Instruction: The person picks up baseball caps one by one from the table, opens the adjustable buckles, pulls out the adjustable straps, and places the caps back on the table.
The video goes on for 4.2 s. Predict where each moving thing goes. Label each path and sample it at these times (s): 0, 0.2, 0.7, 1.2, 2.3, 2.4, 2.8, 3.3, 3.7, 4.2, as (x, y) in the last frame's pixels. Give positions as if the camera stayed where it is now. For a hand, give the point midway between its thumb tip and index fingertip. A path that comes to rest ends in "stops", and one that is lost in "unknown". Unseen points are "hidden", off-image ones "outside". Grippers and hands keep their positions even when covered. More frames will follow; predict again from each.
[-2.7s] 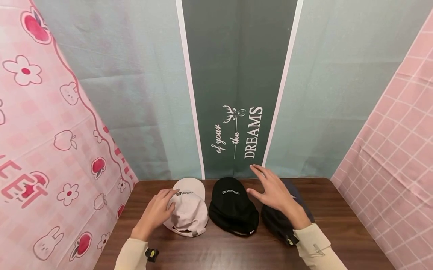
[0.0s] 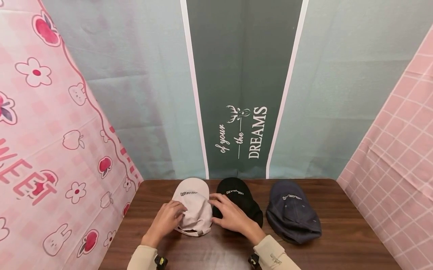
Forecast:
pale pink baseball cap: (193, 208) (194, 208) (194, 211) (194, 213) (195, 210) (195, 210) (194, 209) (195, 205) (199, 198) (198, 194)
left hand: (188, 215) (188, 215) (190, 209) (192, 207) (189, 197) (189, 197) (188, 195) (188, 192) (195, 196) (196, 207)
right hand: (212, 213) (212, 214) (209, 216) (208, 215) (216, 215) (215, 215) (217, 211) (218, 207) (219, 203) (220, 200)

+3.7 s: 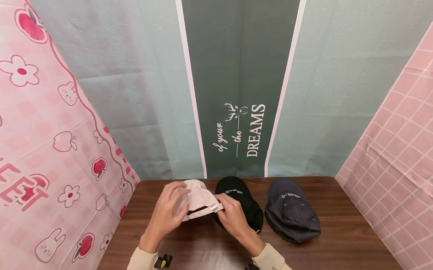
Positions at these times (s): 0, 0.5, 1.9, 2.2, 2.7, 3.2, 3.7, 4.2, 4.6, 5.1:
pale pink baseball cap: (197, 200) (196, 195) (199, 218) (204, 215) (210, 215) (212, 218) (212, 220) (212, 221) (212, 221) (214, 225)
left hand: (193, 197) (194, 209) (188, 198) (192, 197) (202, 197) (218, 198) (229, 201) (229, 201) (227, 200) (224, 198)
right hand: (218, 204) (218, 201) (217, 196) (222, 195) (234, 196) (234, 196) (232, 196) (230, 199) (227, 199) (225, 198)

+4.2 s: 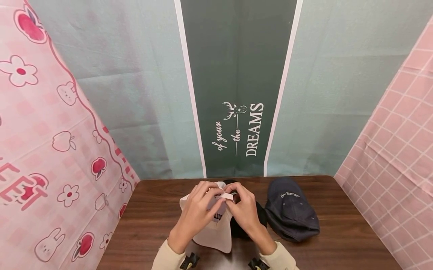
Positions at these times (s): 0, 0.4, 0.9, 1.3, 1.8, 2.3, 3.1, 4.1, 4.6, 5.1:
pale pink baseball cap: (212, 219) (212, 219) (213, 222) (217, 229) (217, 230) (217, 231) (218, 230) (218, 230) (218, 234) (219, 235)
left hand: (229, 199) (226, 197) (224, 195) (218, 195) (217, 193) (216, 194) (212, 192) (211, 191) (214, 192) (220, 199)
right hand: (230, 196) (226, 197) (224, 196) (221, 200) (221, 200) (222, 201) (225, 203) (224, 198) (220, 200) (224, 197)

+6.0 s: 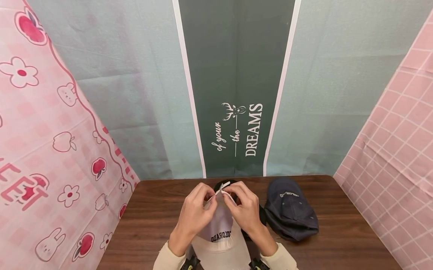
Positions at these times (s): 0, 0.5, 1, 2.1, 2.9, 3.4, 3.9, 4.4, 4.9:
pale pink baseball cap: (220, 233) (221, 233) (222, 229) (227, 221) (227, 221) (226, 220) (223, 212) (214, 206) (205, 202)
left hand: (216, 199) (215, 200) (212, 198) (220, 207) (216, 205) (210, 207) (202, 198) (192, 192) (183, 188)
right hand: (227, 193) (230, 191) (231, 190) (240, 183) (241, 182) (241, 184) (239, 185) (236, 188) (231, 190)

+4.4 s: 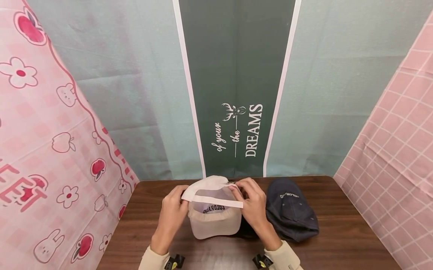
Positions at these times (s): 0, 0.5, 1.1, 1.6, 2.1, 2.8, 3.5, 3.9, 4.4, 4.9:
pale pink baseball cap: (214, 207) (205, 203) (193, 201) (190, 193) (191, 194) (194, 196) (195, 205) stops
left hand: (192, 193) (183, 189) (177, 186) (175, 182) (177, 184) (178, 195) (182, 215) (182, 220) (184, 219) (187, 218)
right hand: (236, 189) (232, 191) (227, 192) (220, 193) (214, 200) (215, 197) (215, 202) (213, 204) (213, 208) (211, 211)

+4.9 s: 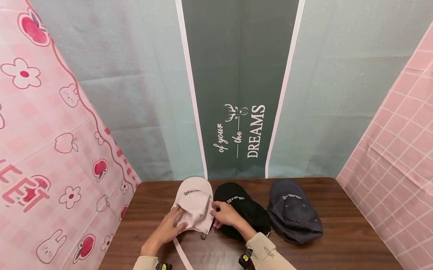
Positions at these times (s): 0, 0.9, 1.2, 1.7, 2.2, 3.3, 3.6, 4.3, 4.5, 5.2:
left hand: (189, 219) (189, 214) (188, 214) (187, 211) (195, 207) (235, 220) (240, 224) (236, 221) (235, 220) (246, 233)
right hand: (213, 212) (218, 210) (221, 210) (228, 209) (239, 208) (255, 221) (259, 224) (256, 220) (255, 218) (253, 200)

